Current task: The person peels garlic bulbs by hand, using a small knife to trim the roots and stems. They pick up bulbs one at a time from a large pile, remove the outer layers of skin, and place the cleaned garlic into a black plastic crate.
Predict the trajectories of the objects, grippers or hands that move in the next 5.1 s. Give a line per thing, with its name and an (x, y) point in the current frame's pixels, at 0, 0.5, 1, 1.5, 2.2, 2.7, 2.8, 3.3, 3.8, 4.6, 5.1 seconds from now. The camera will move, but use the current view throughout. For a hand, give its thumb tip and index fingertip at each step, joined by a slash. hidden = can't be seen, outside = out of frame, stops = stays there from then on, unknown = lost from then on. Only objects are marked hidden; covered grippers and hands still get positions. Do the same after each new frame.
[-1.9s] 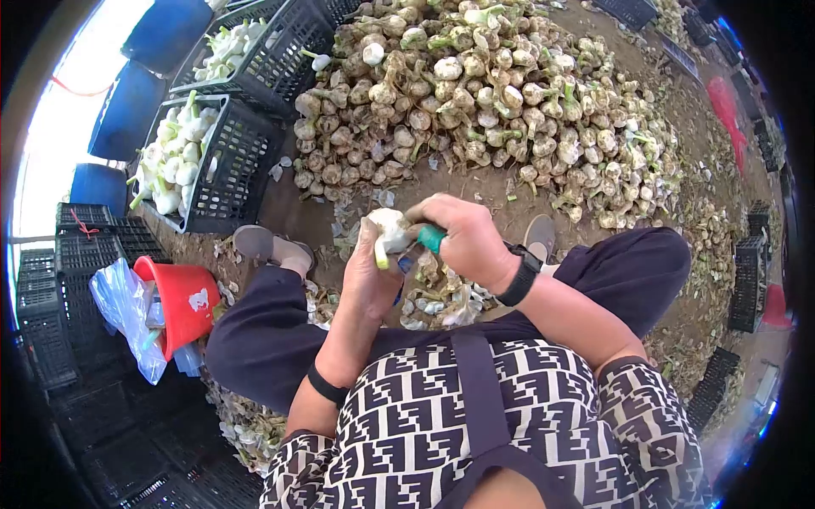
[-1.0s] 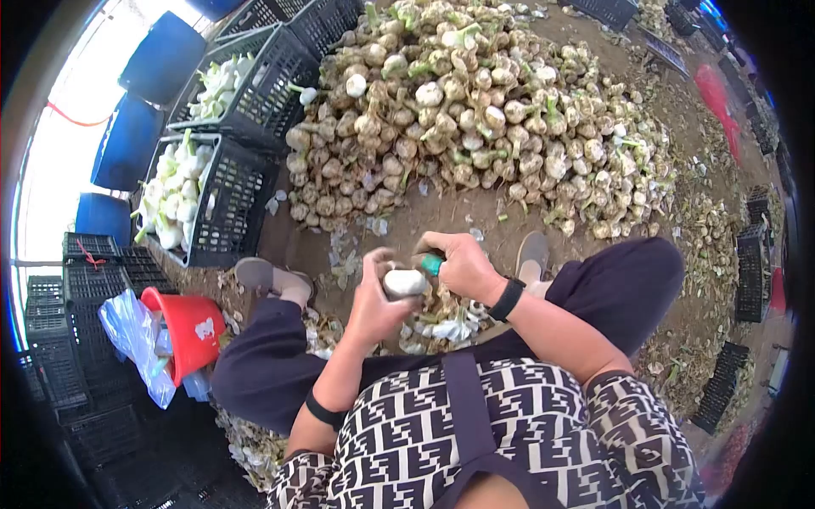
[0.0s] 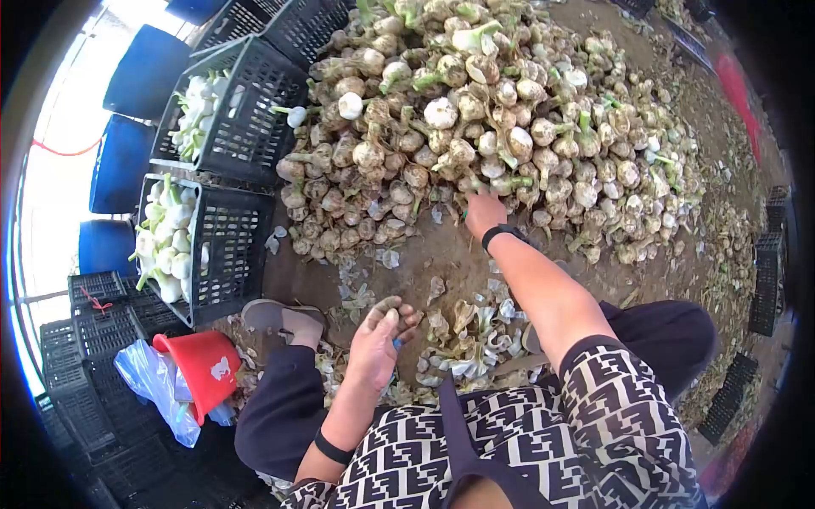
small knife with green grip: (479, 308) (463, 359) (443, 382) (448, 394) (446, 389) (441, 339) (459, 317) (438, 381) (454, 376) (301, 34) (456, 193)
garlic bulb: (474, 188) (416, 361) (403, 381) (404, 373) (392, 372) (420, 387) (412, 380) (412, 374) (413, 365) hidden hidden
left hand: (391, 312)/(397, 302) (437, 387)/(408, 338) (429, 402)/(391, 363) (394, 375)/(399, 345) (378, 378)/(385, 349) (428, 405)/(426, 368) (419, 393)/(417, 359) (420, 384)/(420, 353) (425, 382)/(403, 345) (398, 322)/(392, 304) (403, 315)/(400, 302)
right hand: (474, 207)/(474, 195) (446, 350)/(437, 342) (422, 374)/(422, 363) (439, 387)/(435, 381) (436, 381)/(426, 365) (446, 324)/(445, 319) (458, 310)/(456, 299) (443, 373)/(441, 367) (443, 374)/(434, 342) (282, 33)/(278, 44) (457, 180)/(452, 158)

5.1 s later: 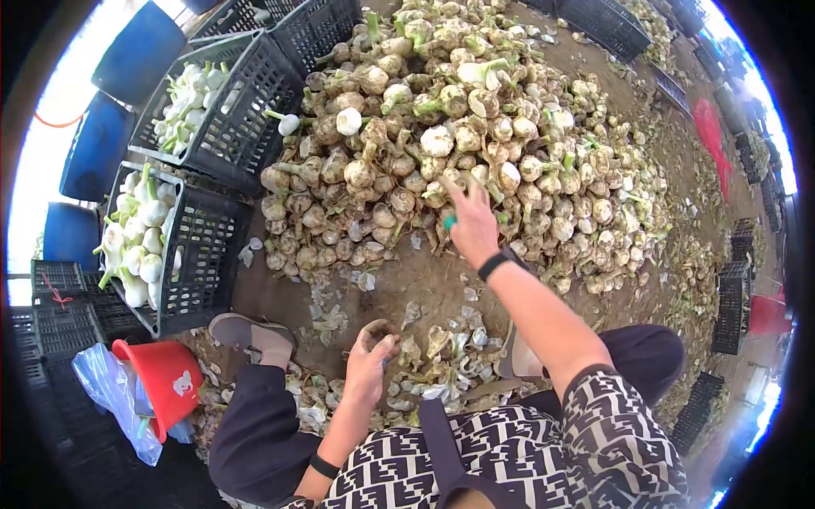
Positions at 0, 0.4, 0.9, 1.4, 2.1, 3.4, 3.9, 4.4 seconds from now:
small knife with green grip: (450, 221) (430, 323) (439, 387) (436, 394) (485, 366) (453, 361) (424, 406) (431, 379)
garlic bulb: (455, 182) (406, 317) (410, 381) (397, 383) (403, 389) (391, 395) (385, 386) (402, 395)
left hand: (390, 339)/(386, 325) (390, 340)/(397, 316) (426, 397)/(398, 367) (388, 399)/(393, 369) (395, 421)/(404, 372) (387, 420)/(383, 386) (393, 400)/(379, 371) (407, 416)/(401, 384)
right hand: (451, 208)/(449, 186) (407, 324)/(400, 301) (422, 383)/(418, 371) (428, 387)/(424, 378) (465, 361)/(453, 352) (469, 355)/(465, 344) (424, 402)/(416, 394) (440, 367)/(434, 364)

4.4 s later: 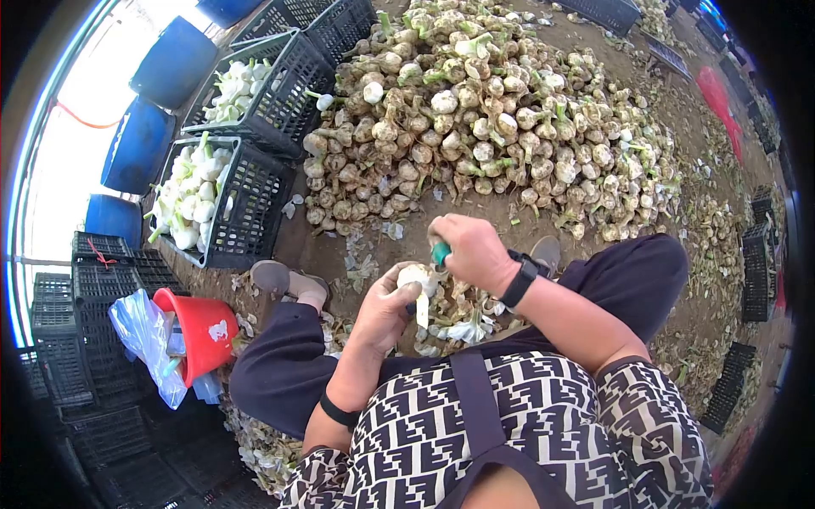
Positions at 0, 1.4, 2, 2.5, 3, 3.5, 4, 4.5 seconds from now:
small knife with green grip: (439, 253) (449, 250) (475, 246) (490, 244) (429, 334) (496, 127) (454, 289) (459, 265)
garlic bulb: (416, 281) (425, 236) (456, 264) (452, 269) (237, 78) hidden hidden hidden
garlic bulb: (506, 125) (506, 125) (506, 125) (506, 125) (506, 125) (507, 122) (427, 260) (423, 262)
left hand: (417, 283)/(414, 263) (409, 270)/(411, 245) (404, 252)/(399, 244) (446, 276)/(447, 261) (248, 105)/(268, 106) (412, 263)/(416, 253) (431, 261)/(431, 251) (428, 292)/(416, 243)
right hand: (446, 242)/(441, 238) (450, 244)/(446, 237) (497, 278)/(496, 277) (486, 246)/(488, 225) (436, 339)/(426, 335) (503, 124)/(519, 114) (454, 273)/(431, 232) (444, 246)/(434, 252)

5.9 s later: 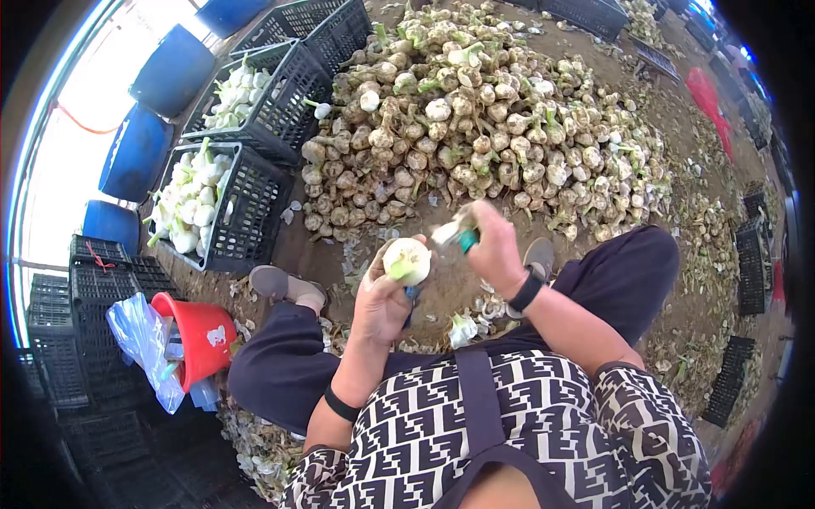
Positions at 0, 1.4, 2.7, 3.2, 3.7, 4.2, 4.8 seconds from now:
small knife with green grip: (466, 239) (467, 229) (449, 280) (380, 65) (392, 247) (432, 246) (444, 251)
garlic bulb: (406, 261) (418, 272) (421, 269) (313, 48) hidden hidden hidden
garlic bulb: hidden (395, 244) (395, 244) (395, 244) (382, 254) (410, 249) (410, 250)
left hand: (402, 275)/(403, 240) (404, 283)/(412, 254) (431, 289)/(405, 250) (368, 267)/(360, 260) (363, 265)/(356, 260) (426, 266)/(401, 239) (386, 248)/(406, 245)
right hand: (466, 228)/(468, 220) (458, 229)/(454, 215) (431, 271)/(422, 250) (362, 86)/(354, 90) (395, 244)/(392, 238) (417, 233)/(415, 241) (426, 248)/(418, 229)

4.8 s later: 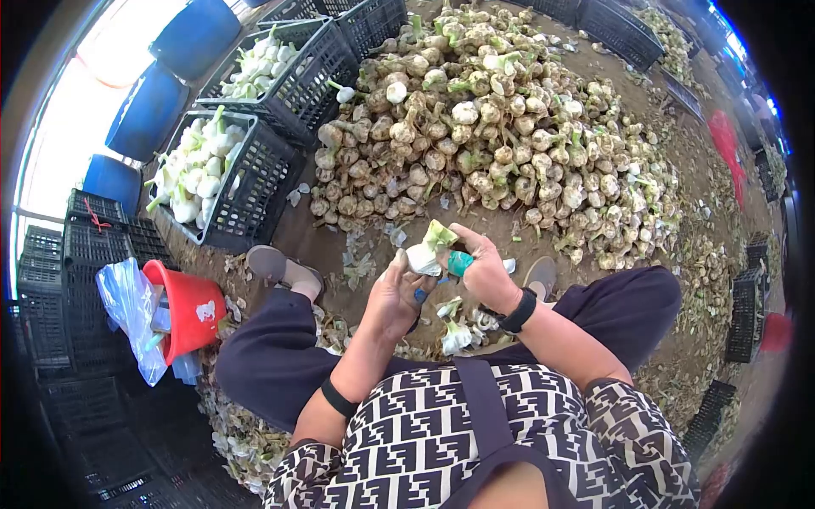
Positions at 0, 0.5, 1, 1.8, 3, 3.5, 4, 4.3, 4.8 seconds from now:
small knife with green grip: (457, 263) (458, 295) (478, 293) (446, 287) (482, 194) (463, 252) (461, 267) (458, 275) (482, 266)
garlic bulb: (423, 257) (424, 287) (424, 281) (416, 281) hidden hidden hidden hidden hidden
garlic bulb: hidden hidden hidden hidden (479, 181) (442, 232) (432, 266) (422, 268) (424, 270)
left hand: (398, 251)/(418, 250) (405, 258)/(431, 271) (417, 273)/(442, 266) (420, 270)/(430, 275) (342, 154)/(352, 156) (444, 234)/(447, 228) (449, 286)/(419, 248) (422, 273)/(415, 251) (414, 269)/(424, 249)
right hand: (440, 258)/(433, 236) (437, 298)/(421, 281) (459, 282)/(447, 271) (444, 284)/(435, 269) (480, 193)/(487, 201) (452, 242)/(453, 228) (449, 257)/(443, 258) (446, 264)/(445, 251) (459, 261)/(454, 250)

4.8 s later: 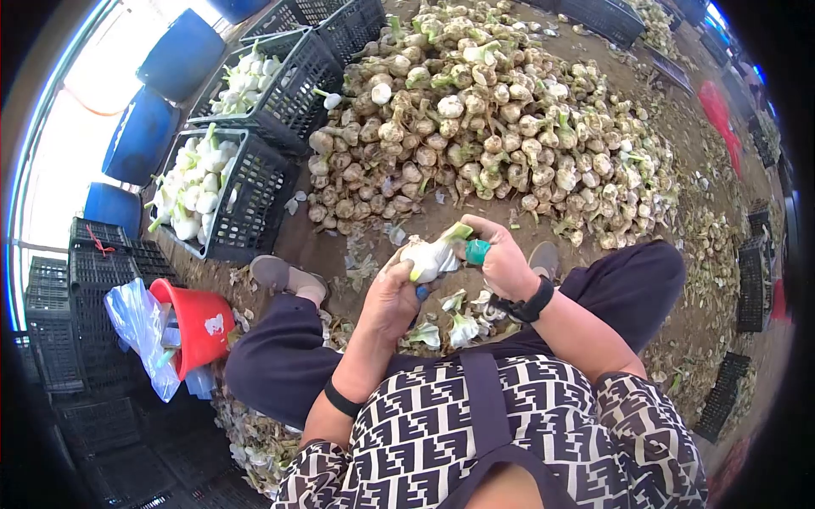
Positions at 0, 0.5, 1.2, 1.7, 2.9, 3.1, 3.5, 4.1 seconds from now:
small knife with green grip: (475, 252) (454, 264) (462, 238) (454, 264) (466, 267) (462, 288) (493, 168) (470, 251)
garlic bulb: (419, 261) (411, 257) (438, 286) (430, 267) (422, 243) (328, 158) hidden hidden
garlic bulb: hidden hidden hidden hidden hidden hidden (496, 160) (434, 240)
left hand: (408, 261)/(418, 241) (401, 255)/(413, 242) (441, 297)/(448, 278) (442, 284)/(433, 263) (415, 250)/(417, 235) (305, 155)/(322, 154) (383, 180)/(393, 179) (437, 250)/(431, 231)
right hand: (452, 249)/(446, 239) (443, 259)/(441, 232) (468, 233)/(467, 226) (449, 264)/(443, 250) (469, 268)/(458, 255) (470, 290)/(466, 285) (495, 167)/(501, 171) (454, 243)/(453, 232)

